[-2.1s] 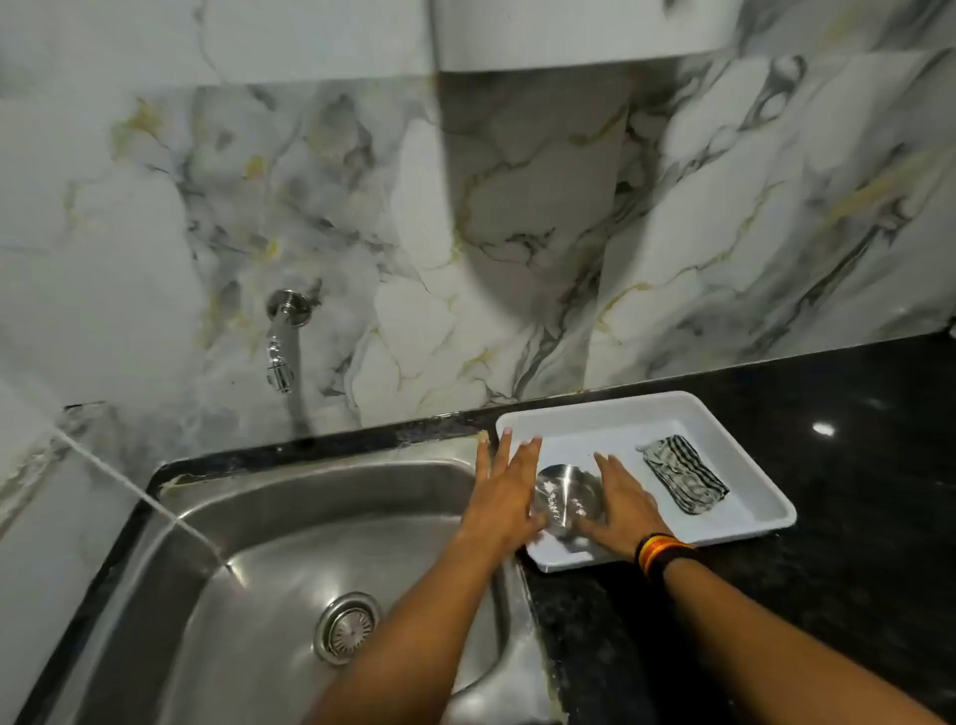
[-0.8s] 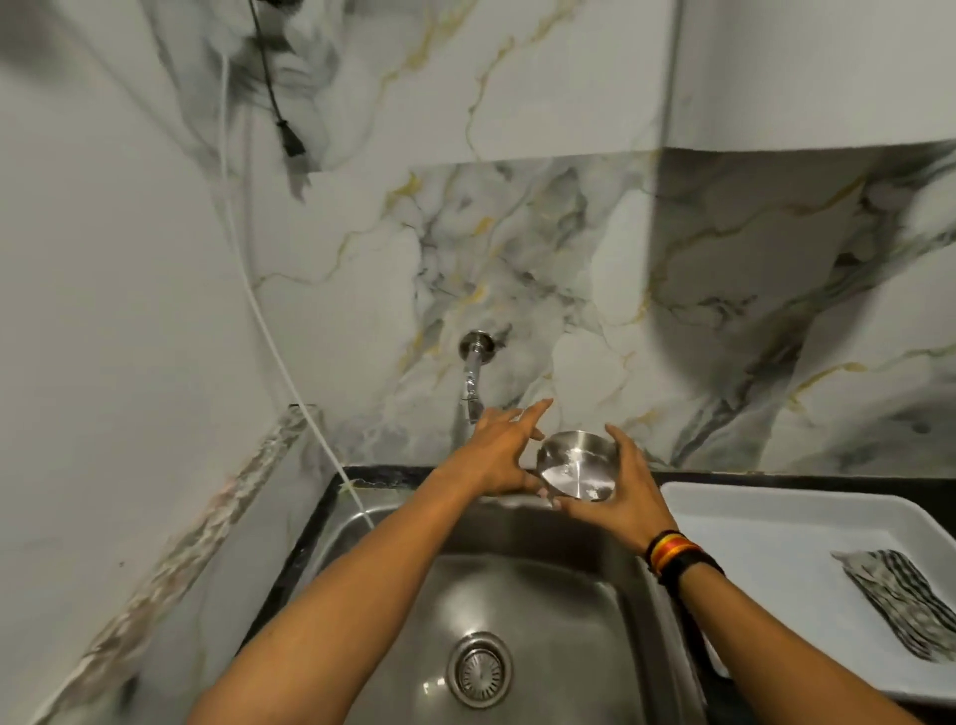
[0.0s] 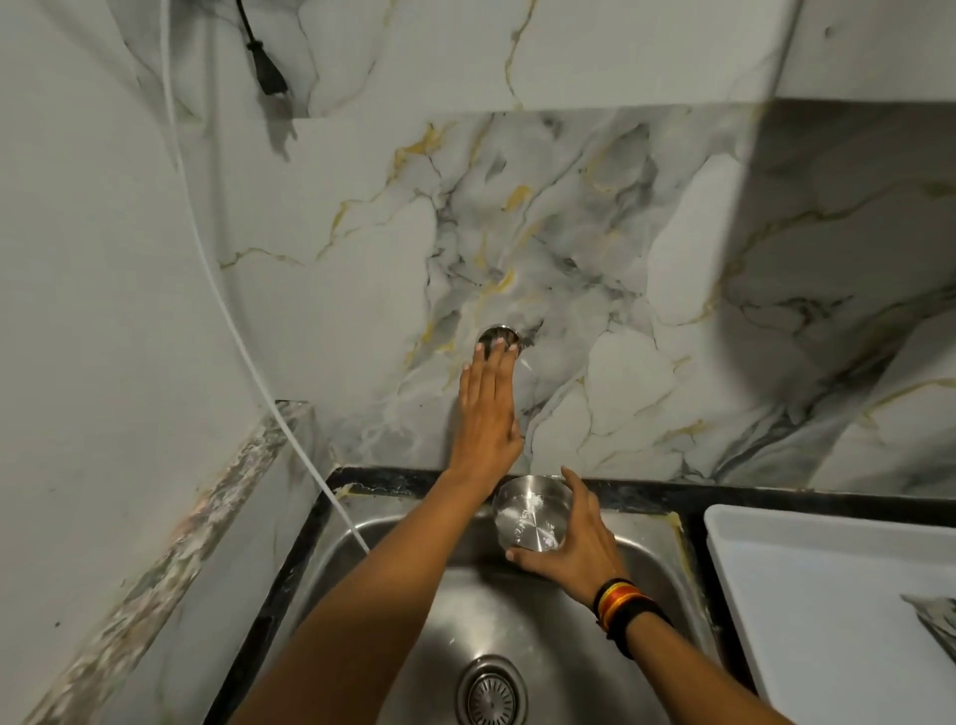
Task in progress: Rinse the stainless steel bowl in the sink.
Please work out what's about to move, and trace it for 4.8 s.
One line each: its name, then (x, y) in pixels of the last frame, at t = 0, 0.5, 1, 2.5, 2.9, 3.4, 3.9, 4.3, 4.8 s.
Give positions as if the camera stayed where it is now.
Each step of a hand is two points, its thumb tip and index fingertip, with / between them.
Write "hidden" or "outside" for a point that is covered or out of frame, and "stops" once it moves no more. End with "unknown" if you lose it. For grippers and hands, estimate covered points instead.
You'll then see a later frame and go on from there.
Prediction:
stainless steel bowl: (533, 514) (507, 502) (511, 496) (543, 546) (573, 580) (570, 572) (536, 573) (538, 595) (620, 574)
left hand: (503, 417)/(504, 346) (519, 417)/(506, 348) (523, 409)/(509, 353) (544, 414)/(532, 353) (534, 417)/(534, 359) (541, 423)/(539, 364) (540, 428)/(541, 366) (539, 433)/(541, 370) (571, 435)/(563, 382)
right hand: (506, 559)/(561, 467) (480, 539)/(541, 457) (482, 535)/(540, 450) (516, 595)/(571, 504) (550, 625)/(601, 525) (543, 603)/(574, 528) (513, 599)/(544, 535) (510, 620)/(545, 558) (670, 538)/(622, 541)

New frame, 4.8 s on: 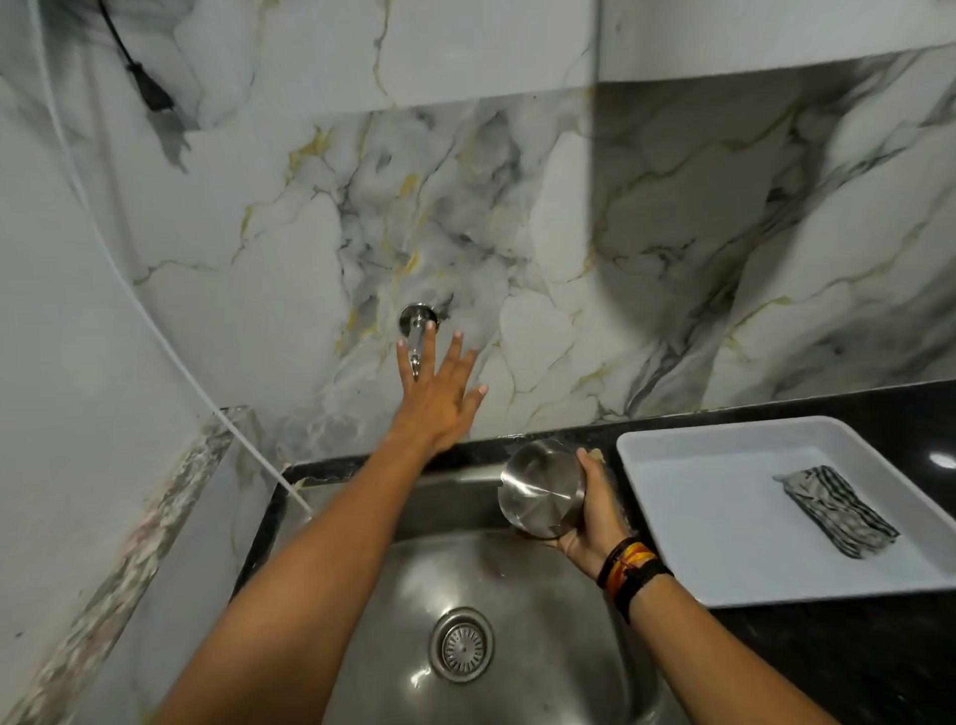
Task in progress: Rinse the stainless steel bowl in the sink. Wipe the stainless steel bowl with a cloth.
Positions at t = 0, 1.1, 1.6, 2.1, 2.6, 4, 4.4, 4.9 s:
stainless steel bowl: (541, 489) (647, 500) (633, 497) (553, 521) (524, 546) (523, 520) (518, 511) (510, 526)
black and white checkered cloth: (839, 510) (820, 493) (787, 469) (552, 542) (509, 533) (537, 466) (512, 563) (535, 543)
left hand: (485, 381)/(474, 339) (621, 463)/(653, 477) (603, 458)/(640, 471) (530, 487)/(591, 498) (508, 499)/(563, 524) (491, 483)/(541, 489) (517, 484)/(541, 505) (488, 466)/(541, 505)
right hand: (575, 451)/(540, 464) (829, 527)/(835, 502) (813, 484)/(808, 472) (590, 536)/(570, 510) (524, 554)/(506, 528) (552, 498)/(539, 493) (524, 564)/(492, 556) (562, 566)/(524, 527)

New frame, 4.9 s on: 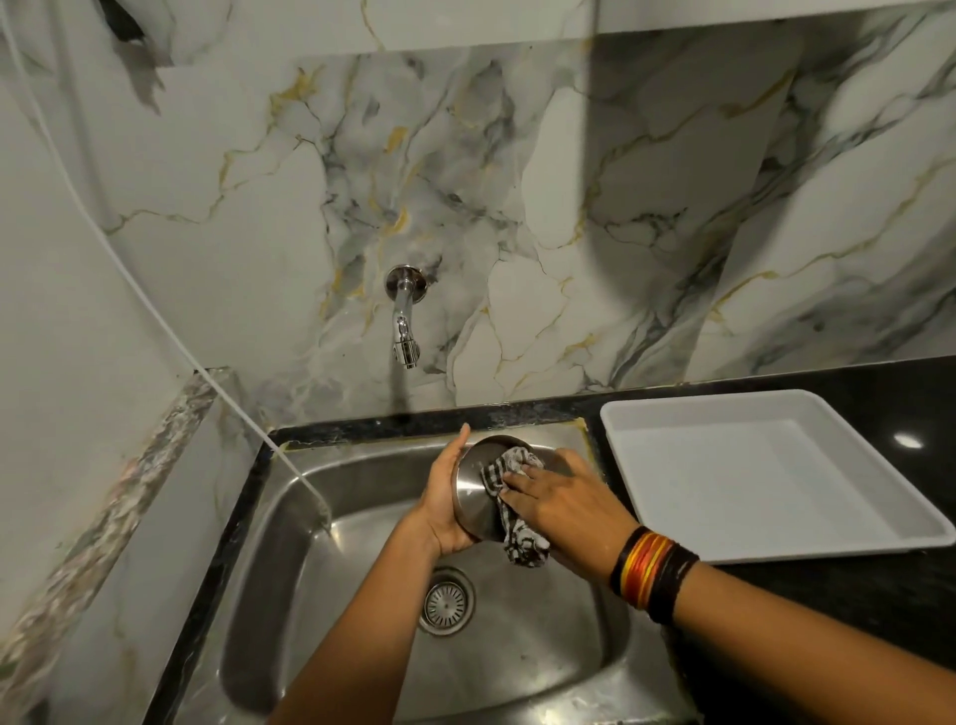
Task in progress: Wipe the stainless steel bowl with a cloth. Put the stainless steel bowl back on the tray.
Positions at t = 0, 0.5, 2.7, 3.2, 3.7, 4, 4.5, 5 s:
stainless steel bowl: (493, 487) (484, 448) hidden hidden (472, 421) (526, 442) (624, 472) (687, 461)
black and white checkered cloth: (517, 504) (598, 403) hidden (456, 445) (553, 440) (719, 448) (791, 446) (853, 462)
left hand: (472, 429)/(524, 467) (451, 431)/(493, 428) unknown
right hand: (542, 524)/(506, 487) (589, 424)/(583, 405) unknown

